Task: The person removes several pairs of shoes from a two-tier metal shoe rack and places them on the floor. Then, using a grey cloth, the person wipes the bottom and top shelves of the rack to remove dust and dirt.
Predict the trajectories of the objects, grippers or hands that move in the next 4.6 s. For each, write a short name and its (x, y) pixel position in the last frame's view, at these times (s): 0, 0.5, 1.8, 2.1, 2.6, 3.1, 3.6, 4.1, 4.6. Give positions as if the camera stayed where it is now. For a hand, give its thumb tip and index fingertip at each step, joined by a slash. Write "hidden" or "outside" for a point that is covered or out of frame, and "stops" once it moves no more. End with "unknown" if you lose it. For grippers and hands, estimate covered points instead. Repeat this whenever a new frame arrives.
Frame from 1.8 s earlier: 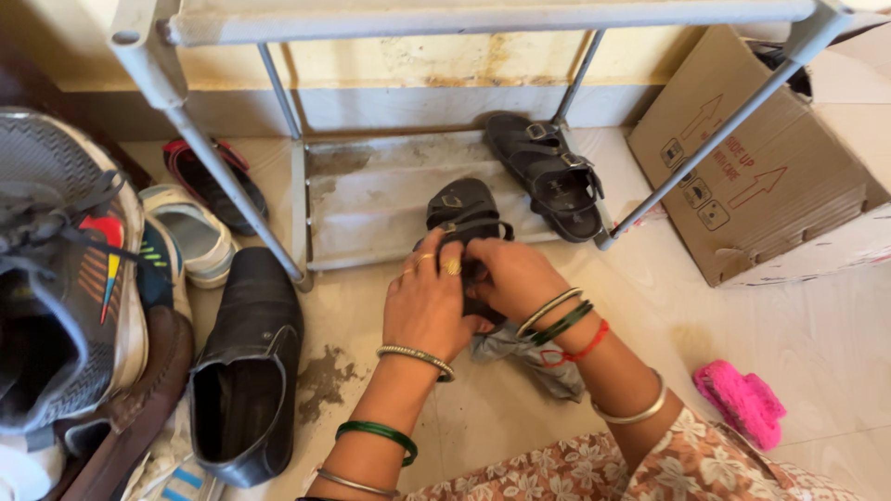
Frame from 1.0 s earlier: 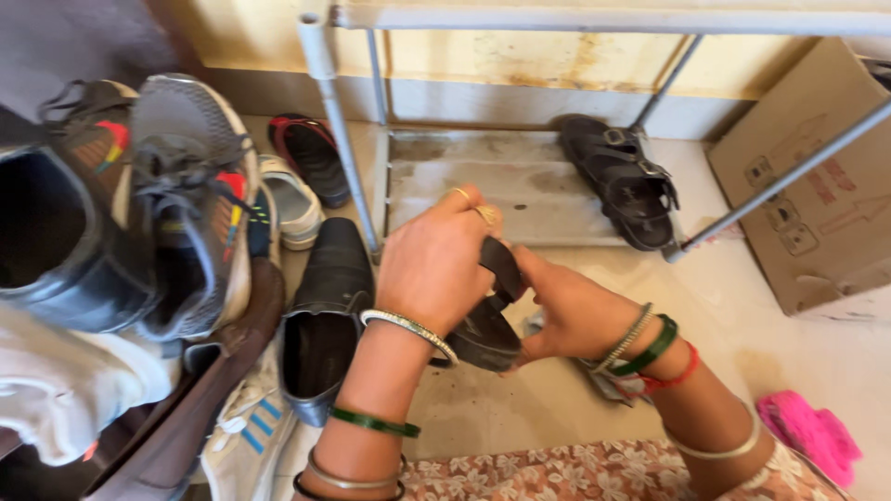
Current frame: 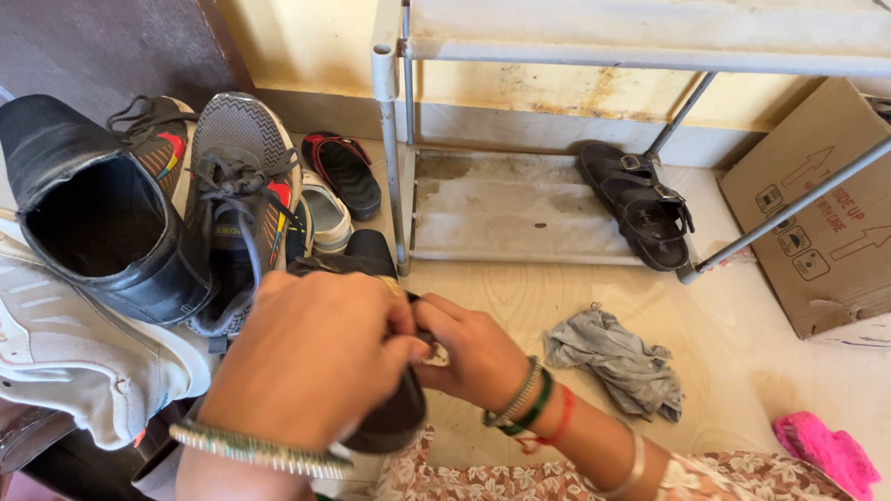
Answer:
black buckled sandal: (383, 383) (350, 318) (338, 280) stops
black buckled sandal: (636, 203) (636, 203) (636, 203) (636, 203) (631, 192) (633, 197) (599, 232) (582, 249) (564, 251)
left hand: (420, 351)/(395, 347) (352, 314)/(336, 262) (561, 280)/(544, 252) (591, 292)/(568, 264) (609, 308)/(594, 275) (609, 307)/(593, 279) (586, 293)/(548, 251) (565, 313)/(544, 274) (565, 291)/(533, 264)
right hand: (411, 369)/(415, 331) (397, 340)/(371, 288) (578, 277)/(580, 243) (605, 275)/(620, 244) (608, 273)/(620, 239) (613, 245)/(625, 224) (579, 268)/(567, 250) (559, 296)/(555, 273) (575, 283)/(582, 248)

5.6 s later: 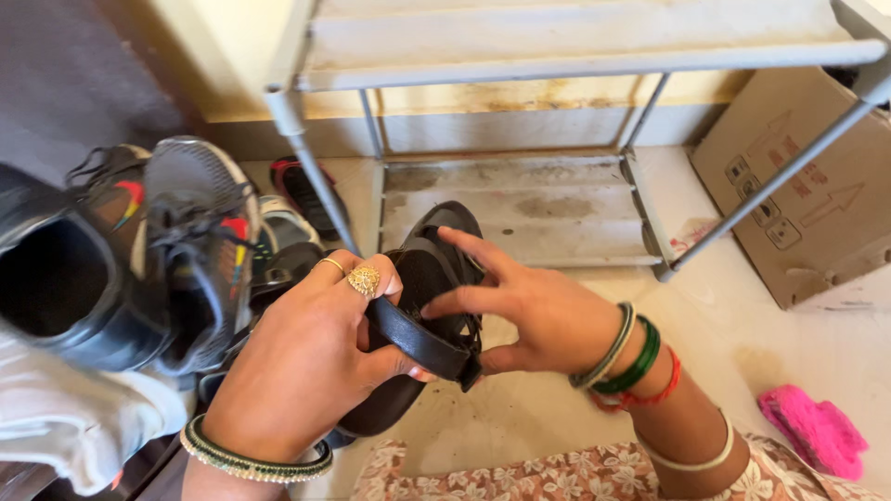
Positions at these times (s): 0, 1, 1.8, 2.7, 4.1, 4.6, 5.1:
black buckled sandal: (418, 313) (272, 284) (297, 292) (276, 294) stops
grey cloth: (587, 353) (587, 353) (565, 364) (607, 274) (606, 296) (575, 287) (519, 291)
left hand: (413, 360)/(389, 289) (277, 327)/(221, 288) (277, 317)/(235, 273) (552, 324)/(517, 258) (516, 259)/(521, 253) (500, 270)/(516, 235) (467, 272)/(479, 216)
right hand: (481, 374)/(430, 314) (308, 370)/(297, 275) (518, 359)/(496, 315) (673, 245)/(659, 266) (696, 233)/(688, 225) (705, 234)/(690, 223) (660, 262)/(642, 245)

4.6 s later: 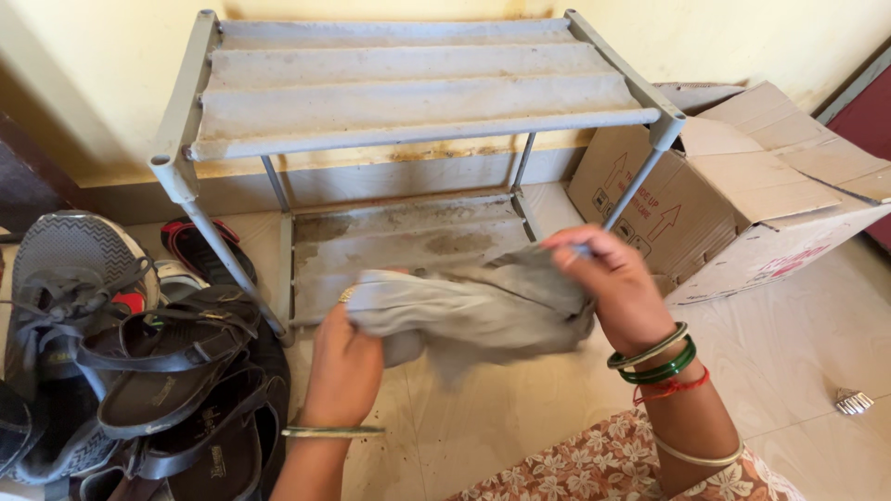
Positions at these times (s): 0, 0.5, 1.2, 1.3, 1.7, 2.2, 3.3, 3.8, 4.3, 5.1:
grey cloth: (471, 309) (422, 320) (452, 291) (463, 308) (489, 289) (454, 279) (425, 303) (352, 270) (468, 295) (372, 303)
grey two-tier shoe rack: (415, 160) (415, 160) (415, 160) (415, 160) (415, 160) (415, 160) (441, 179) (437, 175) (435, 179) (442, 176)
left hand: (390, 306)/(403, 271) (356, 313)/(364, 258) (428, 319)/(433, 298) (446, 323)/(445, 291) (396, 317)/(377, 287) (243, 264)/(189, 239) (245, 247)/(259, 255) stops
right hand: (558, 252)/(548, 243) (535, 278)/(521, 264) (533, 282)/(549, 209) (490, 322)/(494, 240) (505, 289)/(498, 245) (478, 293)/(453, 283) (454, 310)/(438, 313) (386, 275)/(389, 280) (497, 302)/(492, 299) (397, 316)/(390, 318)

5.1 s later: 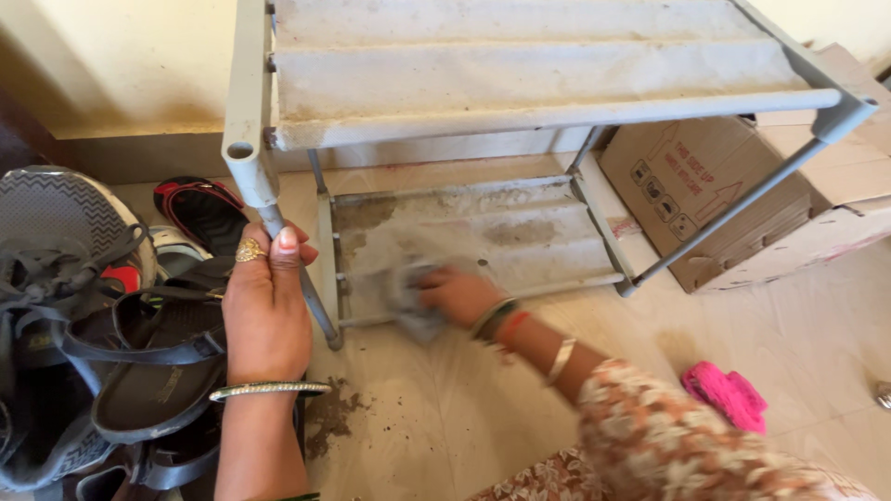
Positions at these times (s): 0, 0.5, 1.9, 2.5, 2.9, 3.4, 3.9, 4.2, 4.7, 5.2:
grey cloth: (415, 296) (545, 257) (381, 301) (524, 228) (385, 271) (571, 227) (383, 265) (561, 236) (377, 214) (552, 214)
left hand: (288, 231)/(298, 243) (284, 235)/(297, 248) (290, 235)/(300, 247) (290, 235)/(300, 247) (298, 241)/(305, 251) (294, 239)/(302, 250) (285, 242)/(293, 254) (283, 245)/(292, 256) (300, 250)/(304, 259) (297, 253)/(303, 261)
right hand: (430, 305)/(421, 306) (556, 251)/(555, 252) (402, 316)/(397, 318) (543, 224)/(544, 226) (405, 275)/(405, 274) (588, 214)/(584, 211) (411, 272)/(402, 268) (579, 245)/(573, 242) (412, 231)/(393, 215) (574, 215)/(576, 214)

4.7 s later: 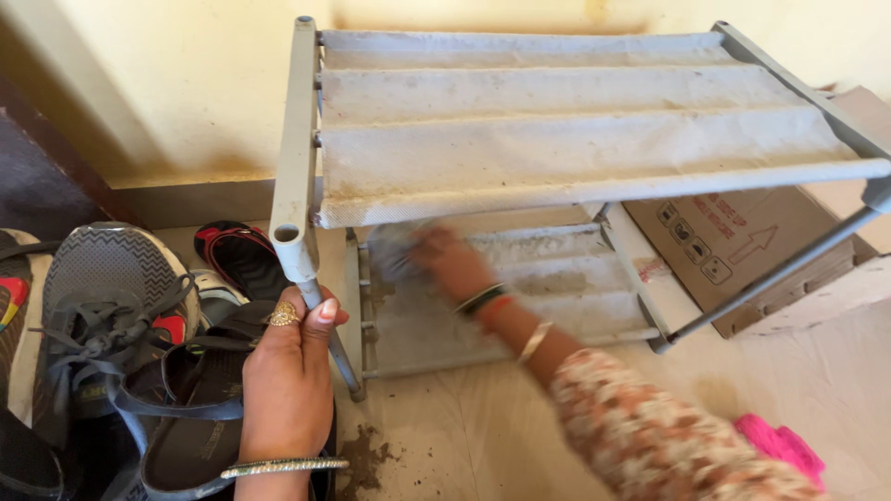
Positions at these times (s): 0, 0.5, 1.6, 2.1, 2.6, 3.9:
grey cloth: (397, 250) (571, 249) (478, 255) (479, 239) (470, 249) hidden
right hand: (431, 268)/(413, 251) (594, 251)/(596, 249) (501, 259)/(496, 258) (500, 229)/(488, 218) (491, 261)/(492, 258) (367, 305)/(372, 300)

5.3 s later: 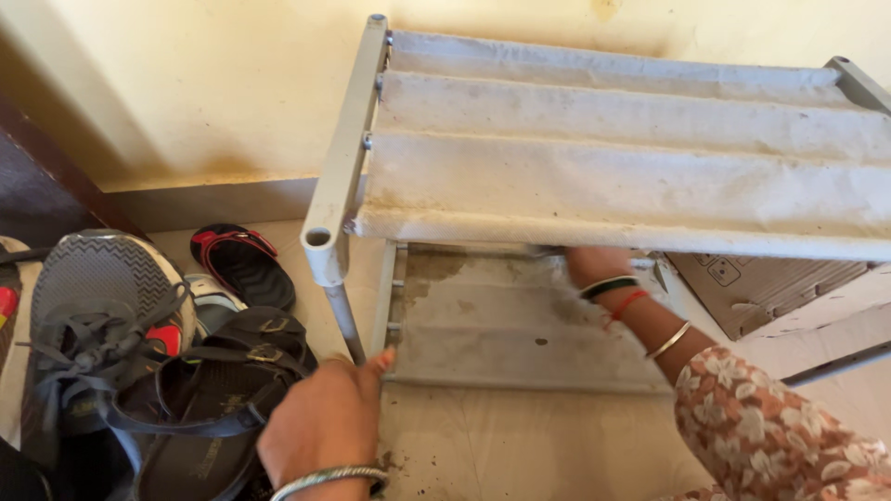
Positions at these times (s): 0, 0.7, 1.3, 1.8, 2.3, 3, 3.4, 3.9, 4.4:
grey cloth: (554, 257) (488, 340) (463, 293) (563, 248) (436, 266) (423, 264) (509, 263) (456, 260) (530, 265)
grey two-tier shoe rack: (578, 239) (568, 238) (549, 255) (530, 238) stops
left hand: (382, 356)/(352, 388) (457, 396)/(441, 360) (478, 397)/(464, 356) (480, 385)/(466, 346) (482, 383)/(465, 346) (489, 390)/(472, 352) (490, 393)/(472, 355) (499, 397)/(478, 351) (499, 395)/(478, 351)
right hand: (571, 245)/(568, 240) (518, 346)/(499, 341) (472, 279)/(473, 267) (583, 251)/(569, 233) (457, 272)/(439, 264) (448, 273)/(439, 262) (532, 281)/(513, 265) (484, 277)/(456, 261) (551, 278)/(536, 269)

